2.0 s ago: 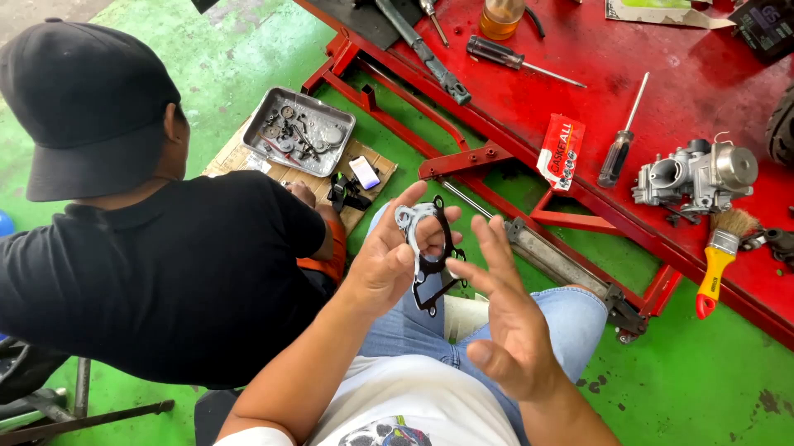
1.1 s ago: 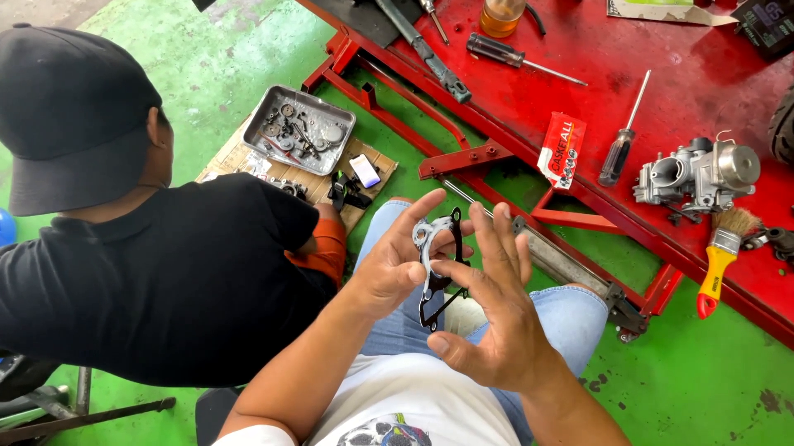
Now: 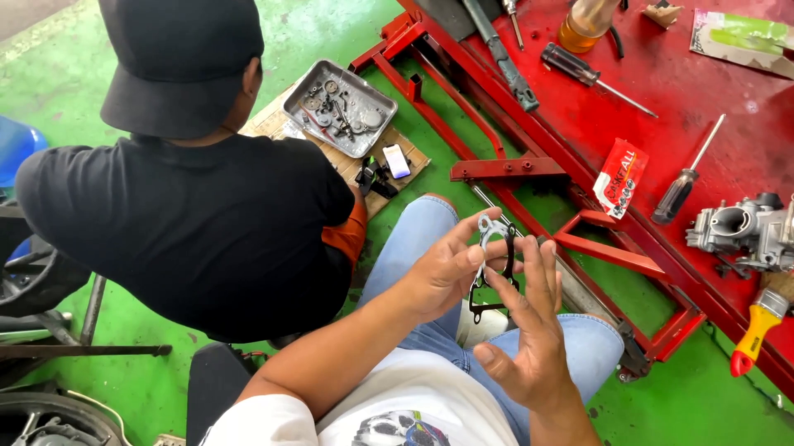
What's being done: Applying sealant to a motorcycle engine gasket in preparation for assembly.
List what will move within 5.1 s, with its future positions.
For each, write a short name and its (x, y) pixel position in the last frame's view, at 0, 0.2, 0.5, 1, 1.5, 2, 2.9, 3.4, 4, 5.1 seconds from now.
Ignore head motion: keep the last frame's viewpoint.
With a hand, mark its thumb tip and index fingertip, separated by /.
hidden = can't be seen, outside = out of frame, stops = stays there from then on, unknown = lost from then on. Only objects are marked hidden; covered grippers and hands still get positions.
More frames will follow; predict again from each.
black engine gasket with grey sealant: (494, 264) (494, 263) (495, 264) (501, 267) (498, 263) (499, 263) (493, 257) (496, 257) (495, 239) (509, 242)
left hand: (479, 253)/(502, 217) (481, 250)/(499, 214) (481, 253)/(499, 214) (487, 257)/(504, 216) (484, 252)/(503, 205) (490, 259)/(509, 203) (482, 254)/(495, 199) (487, 262)/(496, 199) (489, 252)/(472, 179) (505, 265)/(489, 175)
right hand: (477, 348)/(489, 269) (476, 346)/(486, 270) (486, 353)/(491, 278) (496, 351)/(500, 277) (514, 363)/(496, 287) (495, 366)/(497, 271) (490, 364)/(493, 278) (520, 364)/(501, 274) (500, 370)/(499, 281) (546, 380)/(523, 279)

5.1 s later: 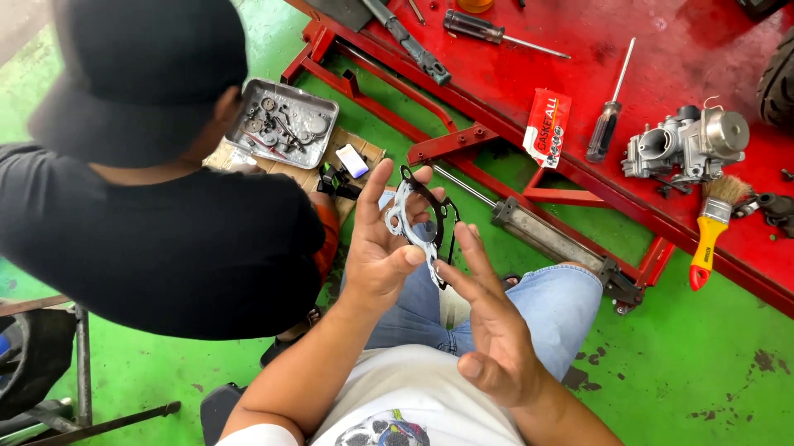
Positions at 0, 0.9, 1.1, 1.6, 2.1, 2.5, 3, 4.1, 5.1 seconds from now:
black engine gasket with grey sealant: (422, 228) (438, 251) (443, 258) (448, 281) (440, 279) (442, 282) (436, 272) (430, 242) (428, 239)
left hand: (418, 254)/(390, 166) (415, 277)/(419, 176) (429, 291)/(423, 181) (423, 302)/(441, 195) (413, 280)/(439, 193) (413, 272)/(449, 197) (414, 268)/(436, 189) (418, 259)/(412, 174) (435, 282)/(394, 186)
right hand: (465, 362)/(439, 263) (508, 335)/(473, 244) (515, 325)/(480, 234) (470, 308)/(454, 229) (465, 318)/(458, 234) (457, 317)/(455, 233) (454, 324)/(454, 235) (458, 324)/(448, 234) (504, 332)/(441, 250)

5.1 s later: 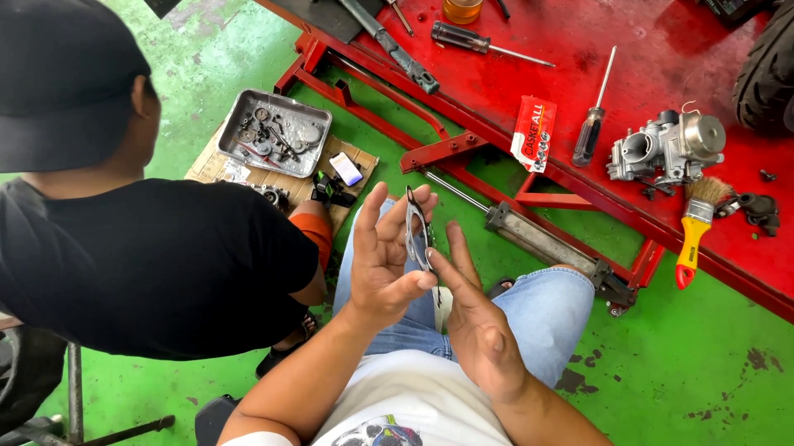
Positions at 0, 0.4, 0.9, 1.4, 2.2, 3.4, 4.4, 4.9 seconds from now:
black engine gasket with grey sealant: (418, 242) (419, 248) (410, 271) (404, 279) (410, 274) (438, 279) (441, 284) (430, 282)
left hand: (426, 284)/(384, 191) (418, 282)/(378, 188) (374, 259)/(429, 198) (383, 229)/(463, 220) (384, 243)/(449, 206) (422, 321)/(419, 201) (420, 324)/(429, 203) (399, 307)/(426, 201)
right hand: (491, 330)/(431, 252) (543, 325)/(442, 270) (488, 318)/(455, 225) (507, 330)/(450, 257) (485, 340)/(463, 251) (515, 340)/(460, 233) (510, 346)/(465, 227) (475, 354)/(454, 242)

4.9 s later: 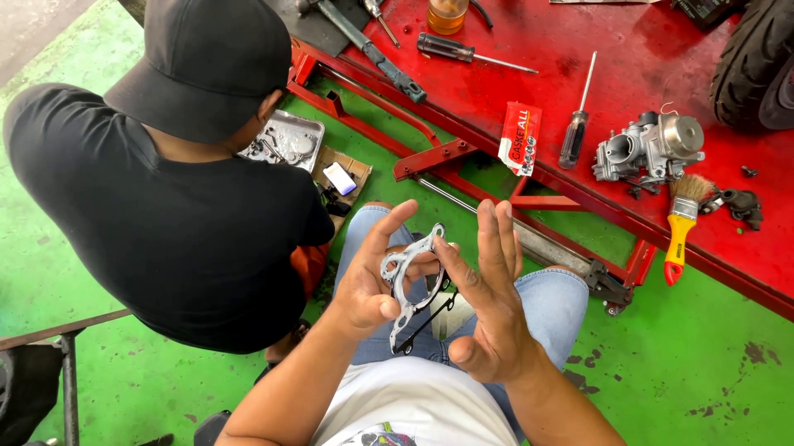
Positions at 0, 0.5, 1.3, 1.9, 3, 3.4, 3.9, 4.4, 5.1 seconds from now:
black engine gasket with grey sealant: (418, 285) (421, 288) (414, 277) (395, 263) (415, 277) (412, 278) (404, 280) (402, 272) (396, 273)
left hand: (387, 310)/(412, 205) (389, 313)/(415, 209) (391, 297)/(416, 204) (353, 260)/(401, 198) (391, 299)/(419, 216) (405, 317)/(406, 212) (405, 313)/(402, 214) (414, 304)/(388, 211) (404, 307)/(377, 212)
right hand: (462, 353)/(440, 244) (474, 355)/(451, 236) (439, 367)/(417, 246) (491, 347)/(430, 260) (438, 359)/(485, 219) (439, 363)/(476, 220) (452, 396)/(435, 248) (463, 410)/(428, 259) (496, 433)/(433, 288)

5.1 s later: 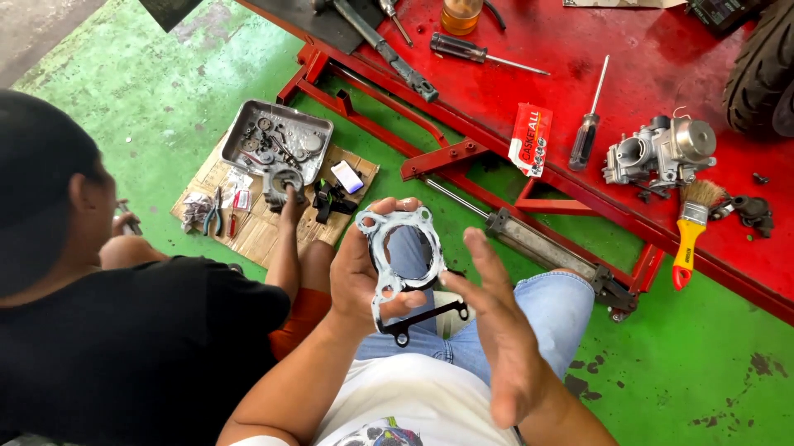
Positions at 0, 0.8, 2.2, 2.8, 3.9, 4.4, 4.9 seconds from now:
black engine gasket with grey sealant: (408, 266) (406, 270) (408, 285) (413, 296) (394, 263) (397, 272) (398, 275)
left hand: (415, 300)/(391, 206) (407, 306)/(400, 208) (394, 309)/(437, 223) (405, 310)/(448, 261) (379, 274)/(419, 209) (382, 287)/(427, 219) (388, 295)/(427, 220)
right hand: (506, 422)/(445, 281) (453, 416)/(432, 278) (467, 439)/(423, 312) (457, 427)/(405, 296) (458, 378)/(410, 291) (450, 362)/(425, 273) (443, 390)/(414, 294)

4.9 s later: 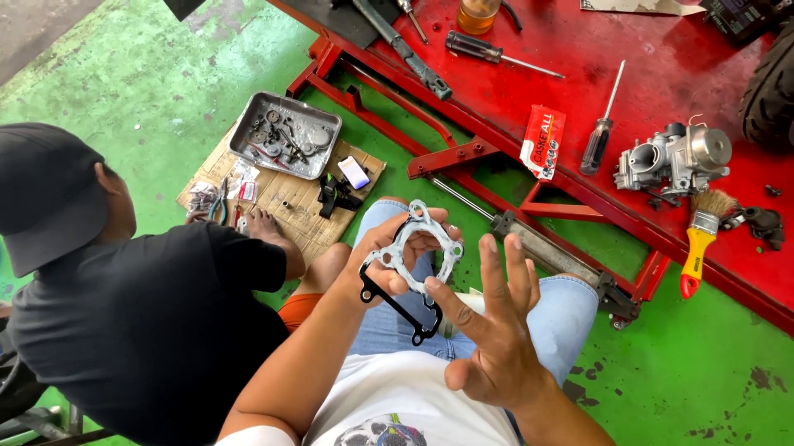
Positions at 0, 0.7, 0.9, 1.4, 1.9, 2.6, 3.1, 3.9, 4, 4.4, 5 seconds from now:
black engine gasket with grey sealant: (412, 268) (440, 285) (438, 285) (438, 299) (438, 289) (432, 285) (435, 285) (437, 290) (435, 290) (432, 280) (421, 259)
left hand: (402, 287)/(442, 214) (436, 316)/(472, 242) (439, 314)/(469, 241) (430, 315)/(472, 244) (432, 306)/(467, 237) (430, 302)/(466, 238) (433, 300)/(459, 233) (436, 310)/(465, 247) (433, 307)/(464, 252) (434, 291)/(460, 236) (423, 281)/(442, 220)
right hand: (455, 385)/(427, 288) (449, 362)/(428, 256) (456, 360)/(431, 249) (454, 342)/(449, 231) (464, 348)/(437, 250) (461, 355)/(412, 265) (459, 334)/(419, 249) (467, 317)/(444, 225) (466, 318)/(443, 225) (458, 360)/(413, 260) (518, 241)/(545, 190)

